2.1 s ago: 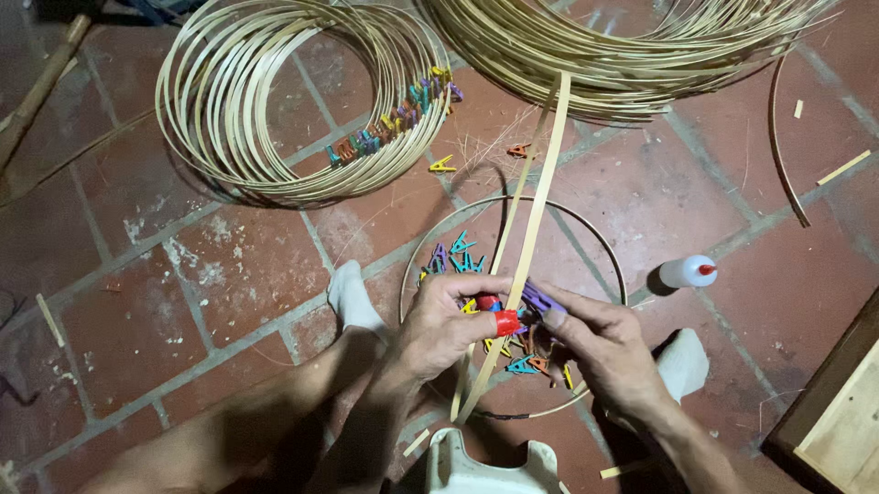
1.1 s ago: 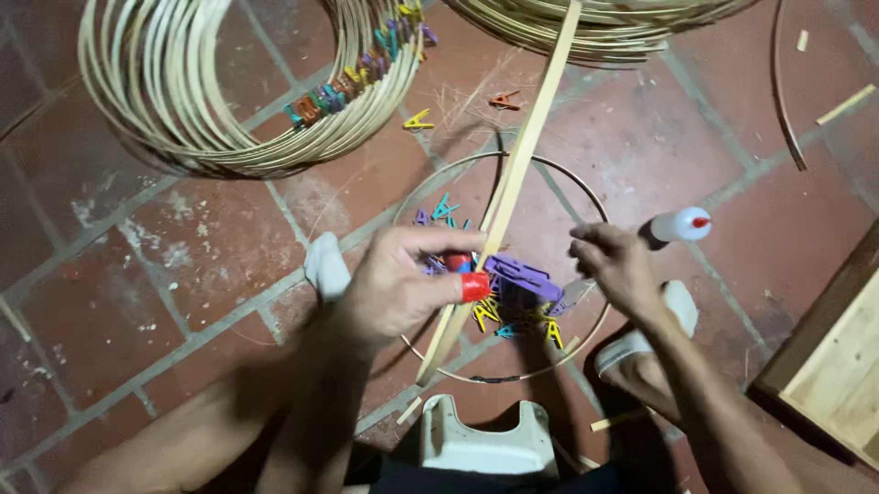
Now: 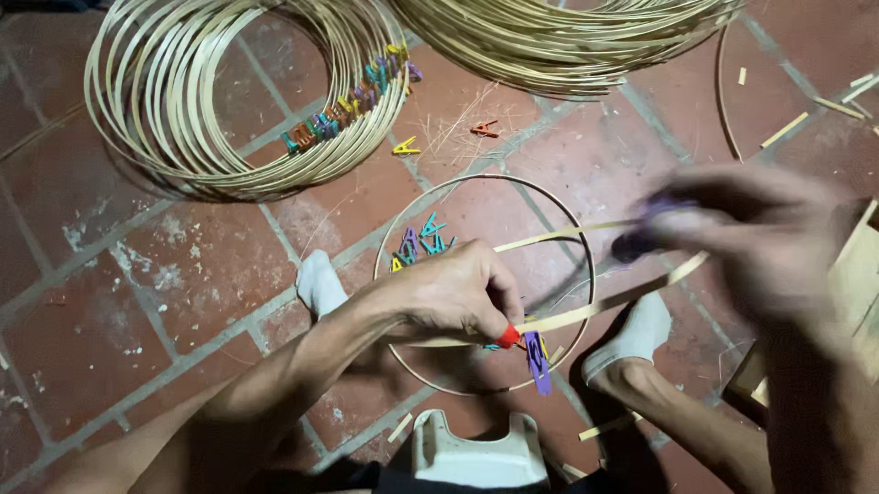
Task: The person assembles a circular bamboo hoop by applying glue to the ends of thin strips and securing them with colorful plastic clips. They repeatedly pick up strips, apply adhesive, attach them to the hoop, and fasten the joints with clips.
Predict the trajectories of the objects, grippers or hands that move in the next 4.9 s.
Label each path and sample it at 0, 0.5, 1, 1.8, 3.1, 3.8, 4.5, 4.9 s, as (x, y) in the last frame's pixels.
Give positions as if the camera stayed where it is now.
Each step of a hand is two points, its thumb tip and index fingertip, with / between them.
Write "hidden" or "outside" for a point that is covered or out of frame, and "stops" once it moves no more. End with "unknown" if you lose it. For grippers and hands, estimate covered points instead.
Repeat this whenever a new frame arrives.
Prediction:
bamboo strip hoop: (543, 281) (520, 277) (235, 26) (177, 81) (190, 78) stops
purple plastic clip: (537, 362) (533, 360) (223, 91) hidden hidden hidden hidden hidden
purple plastic clip: (652, 228) (519, 297) (93, 9) hidden hidden hidden hidden hidden
small bunch of bamboo strips: hidden hidden hidden hidden hidden (548, 56) (553, 60) (460, 54)
left hand: (506, 341)/(513, 334) (501, 342)/(494, 332) (140, 104)/(134, 82) (266, 144)/(261, 124) (411, 254)/(404, 239) (408, 226)/(399, 210) (407, 238)/(391, 222) (417, 230)/(399, 217)
right hand: (669, 221)/(668, 185) (521, 305)/(506, 248) (589, 224)/(587, 223) (488, 240)/(483, 236) (544, 264)/(552, 268) (564, 51)/(567, 28) (548, 48)/(554, 37) (487, 65)/(489, 56)

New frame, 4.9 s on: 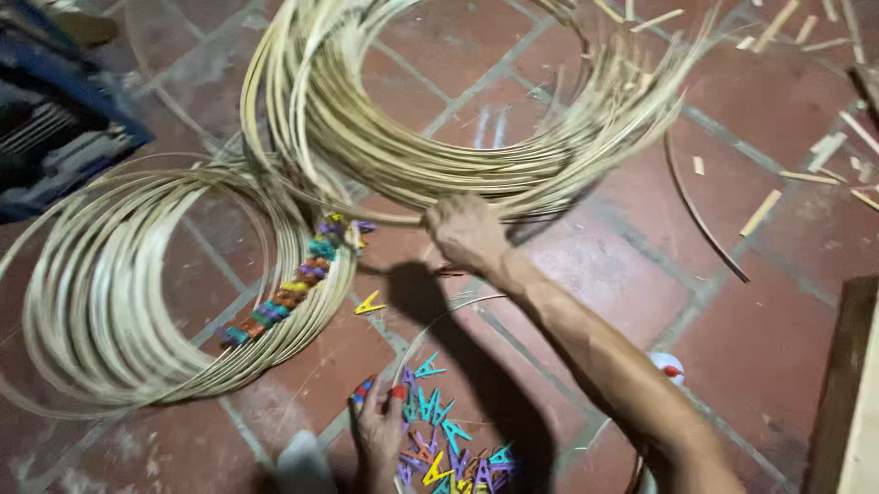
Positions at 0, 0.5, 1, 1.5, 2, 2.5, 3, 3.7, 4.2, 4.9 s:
small bunch of bamboo strips: (419, 217) (553, 102) (584, 108) (497, 232) (544, 278) stops
bamboo strip hoop: hidden hidden hidden hidden hidden hidden (501, 263) (443, 292) (484, 420) (487, 453)
white glue bottle with red cap: (665, 369) (665, 369) (665, 369) (665, 369) (665, 369) (665, 369) (693, 354) (688, 344) (706, 354) (706, 354)
thin ring with black joint: (516, 416) (516, 416) (516, 416) (516, 416) (516, 416) (516, 416) (516, 416) (516, 416) (516, 416) (496, 454)
left hand: (404, 391)/(384, 376) (405, 396)/(384, 381) (397, 391)/(380, 376) (390, 385)/(382, 378) (445, 373)/(452, 374) (479, 373)/(475, 367) (491, 241)/(491, 249) (423, 399)/(426, 390) (345, 367)/(345, 355) (333, 431)/(334, 418)
right hand: (446, 235)/(447, 226) (566, 118)/(586, 101) (591, 126)/(607, 125) (509, 243)/(512, 227) (596, 280)/(581, 292) (620, 389)/(631, 395) (667, 361)/(698, 355) (638, 346)/(635, 340) (646, 398)/(646, 384) (593, 378)/(583, 361)

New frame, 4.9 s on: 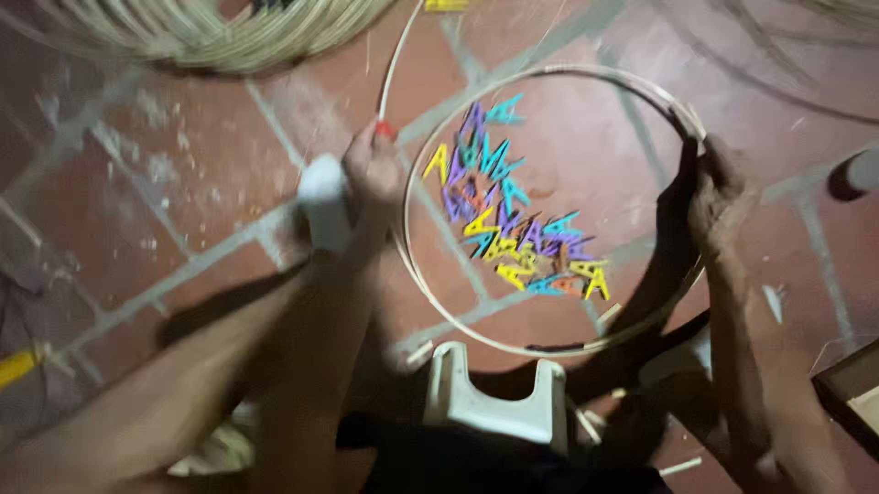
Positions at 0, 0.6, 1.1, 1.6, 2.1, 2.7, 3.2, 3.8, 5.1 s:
bamboo strip hoop: (547, 206) (538, 218) (529, 223) (529, 224) (544, 204) (557, 456) outside (760, 151) (639, 274)
white glue bottle with red cap: (864, 174) (864, 174) (864, 174) (864, 174) (864, 174) (864, 174) (864, 174) (864, 174) outside
thin ring with black joint: (556, 210) (540, 225) (547, 209) (554, 209) (607, 215) stops
left hand: (383, 135)/(385, 122) (432, 129)/(444, 125) (617, 106)/(612, 118) (620, 121)/(612, 124) (623, 15)/(622, 24) (594, 463)/(638, 435) outside (689, 263)/(690, 246) (678, 422)/(738, 320)
right hand: (711, 164)/(710, 141) (662, 157)/(663, 138) (654, 151)/(649, 142) (649, 149)/(642, 152) (718, 148)/(714, 136) (709, 440)/(697, 373) outside outside outside

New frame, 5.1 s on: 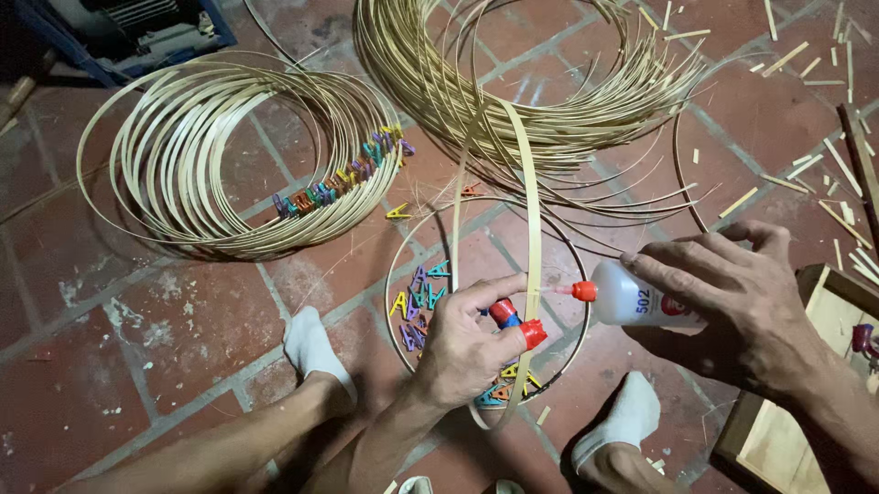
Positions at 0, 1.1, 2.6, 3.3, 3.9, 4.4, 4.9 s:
bamboo strip hoop: (494, 268) (502, 222) (531, 242) (525, 227) (548, 258) (573, 291) (308, 98)
yellow plastic clip: hidden hidden (539, 313) (527, 299) (542, 332) (570, 381) (326, 155)
teal plastic clip: hidden hidden hidden hidden (638, 253) (550, 328) (236, 108)
left hand: (533, 332)/(539, 281) (506, 278)/(511, 253) (512, 325)/(518, 292) (493, 306)/(494, 294) (508, 326)/(512, 319) (533, 363)/(535, 359) (262, 179)/(264, 160)
right hand: (640, 334)/(625, 258) (631, 312)/(661, 310) (561, 329)/(542, 305) (515, 326)/(515, 315) (637, 261)/(637, 254) (556, 325)/(538, 291) (623, 272)/(617, 272)

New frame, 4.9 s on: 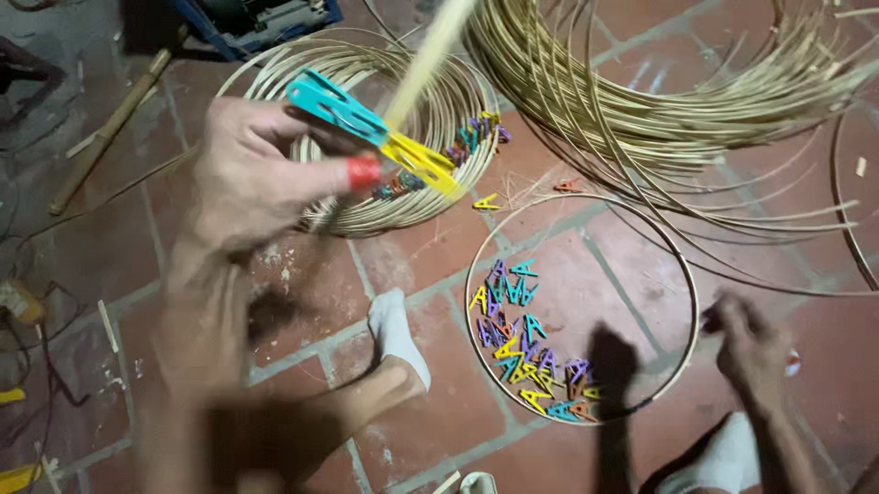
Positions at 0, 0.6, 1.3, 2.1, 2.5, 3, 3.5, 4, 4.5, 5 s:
bamboo strip hoop: (405, 96) (313, 130) (329, 125) (329, 125) hidden hidden hidden hidden hidden hidden
thin ring with black joint: (582, 309) (582, 309) (582, 309) (582, 309) (568, 338) (548, 350) (535, 370) (532, 367) (531, 372) (552, 351)
teal plastic clip: (336, 108) (366, 149) (391, 182) (391, 182) (391, 182) (391, 182) (391, 182) (391, 182) (391, 182) hidden
bamboo strip hoop: hidden hidden (715, 272) (551, 304) (552, 332) (545, 342) (534, 371) (530, 368) (529, 373) (563, 408)
left hand: (355, 185)/(358, 165) (337, 210)/(341, 206) (402, 200)/(403, 207) (437, 229)/(437, 221) (424, 253)/(424, 244) (437, 285)/(439, 276) (490, 269)/(497, 274) (554, 278)/(554, 284) (551, 263)/(554, 268) (571, 329)/(588, 320)
right hand: (732, 307)/(723, 304) (801, 305)/(789, 319) outside (696, 326)/(700, 318) (680, 334)/(681, 309) (647, 327)/(635, 306) (607, 302)/(597, 285) (586, 291)/(581, 292) (588, 283)/(582, 283) (651, 383)/(647, 387)

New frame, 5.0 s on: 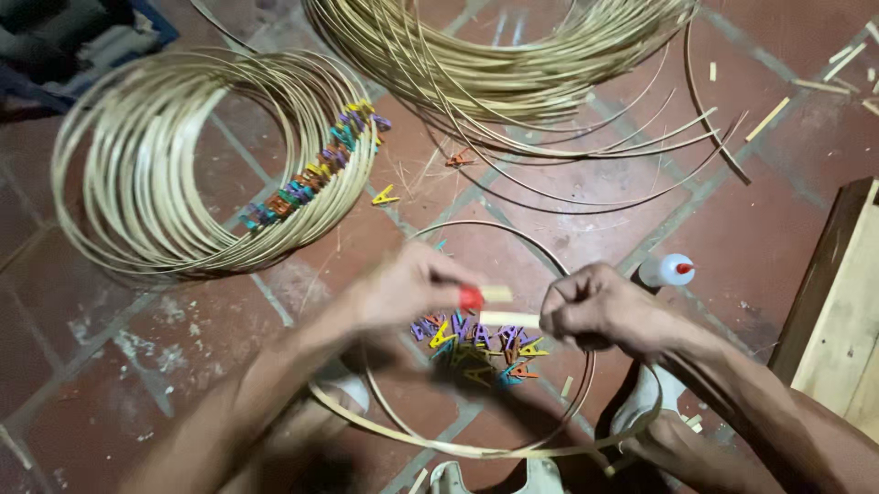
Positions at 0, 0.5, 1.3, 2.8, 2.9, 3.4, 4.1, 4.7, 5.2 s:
white glue bottle with red cap: (666, 270) (666, 270) (666, 270) (604, 295) (605, 297) (597, 265) (641, 278) stops
bamboo strip hoop: (483, 373) (467, 482) (516, 239) (462, 270) (461, 268) (457, 260) (447, 248) (494, 264) (504, 270)
yellow plastic clip: hidden hidden hidden hidden hidden hidden hidden (540, 335) (529, 358)
left hand: (470, 298)/(485, 286) outside/(543, 466) (513, 324)/(519, 307) (494, 352)/(502, 299) (494, 352)/(500, 299) (477, 336)/(478, 289) (449, 321)/(456, 293) (490, 366)/(500, 333) (494, 380)/(499, 342)
right hand: (558, 325)/(555, 330) (585, 456)/(594, 476) (717, 236)/(740, 215) (603, 351)/(571, 263) (612, 345)/(569, 270) (596, 308)/(601, 226) (575, 349)/(572, 334) (570, 354)/(550, 324) (559, 385)/(540, 343)

